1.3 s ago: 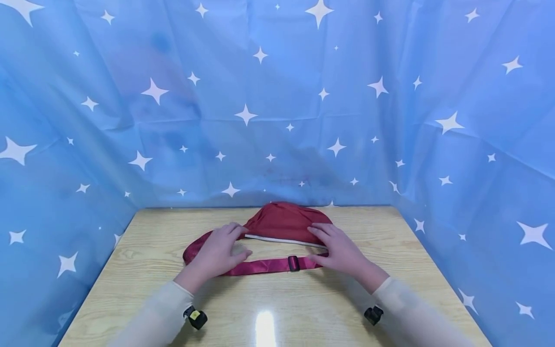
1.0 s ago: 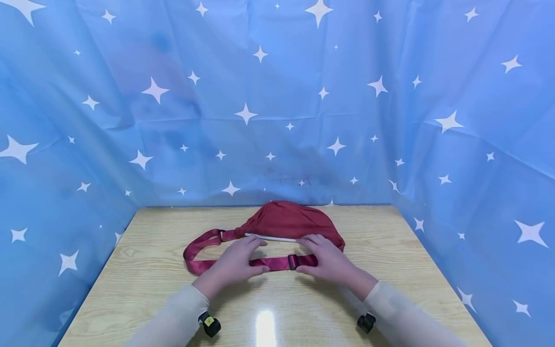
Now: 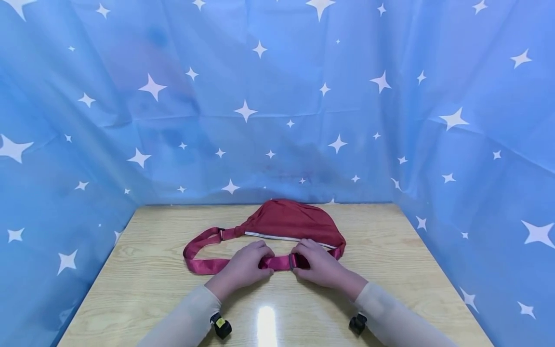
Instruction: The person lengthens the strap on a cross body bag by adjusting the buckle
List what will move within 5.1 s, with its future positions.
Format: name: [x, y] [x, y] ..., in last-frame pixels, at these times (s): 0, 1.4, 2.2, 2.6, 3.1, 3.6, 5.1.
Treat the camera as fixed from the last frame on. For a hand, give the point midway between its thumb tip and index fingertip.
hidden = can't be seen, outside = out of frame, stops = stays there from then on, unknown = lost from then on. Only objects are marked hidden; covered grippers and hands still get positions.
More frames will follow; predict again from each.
left hand: [280, 266] [289, 255] [285, 261] [289, 259] [282, 258] stops

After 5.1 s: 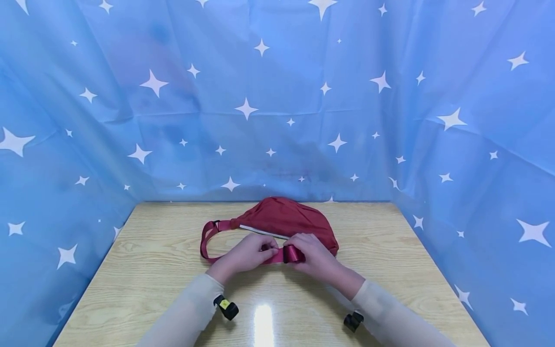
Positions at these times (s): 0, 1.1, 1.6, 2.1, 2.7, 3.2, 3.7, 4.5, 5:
right hand: [293, 257] [293, 254] [294, 255] [287, 253] [293, 248] [286, 253] [290, 246] [288, 249] [292, 241]

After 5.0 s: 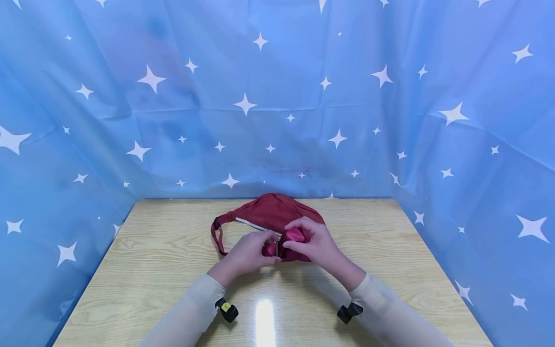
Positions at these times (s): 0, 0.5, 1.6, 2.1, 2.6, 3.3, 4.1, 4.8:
right hand: [292, 238] [294, 235] [316, 258] [317, 256] [319, 253] [310, 253] [307, 249] [300, 248]

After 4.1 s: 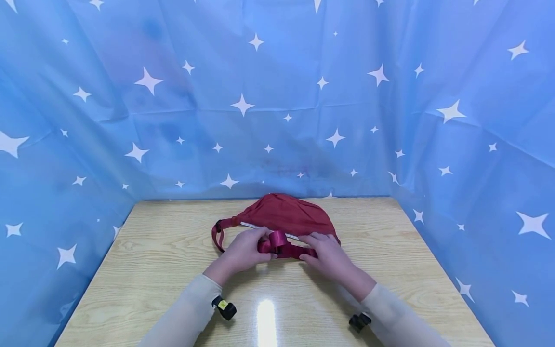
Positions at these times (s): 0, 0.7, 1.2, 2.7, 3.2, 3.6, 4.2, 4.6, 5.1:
right hand: [306, 249] [299, 248] [314, 251] [314, 247] [295, 245] [286, 247] stops

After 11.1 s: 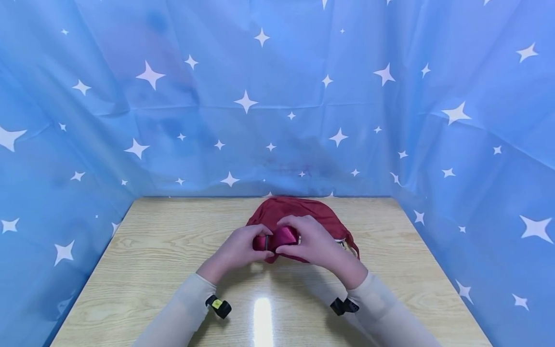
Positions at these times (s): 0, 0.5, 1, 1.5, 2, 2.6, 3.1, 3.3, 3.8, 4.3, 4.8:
right hand: [283, 239] [282, 239] [290, 231] [297, 228] [313, 242] [320, 256] [326, 255] [334, 256] [315, 259] [319, 258] [339, 257]

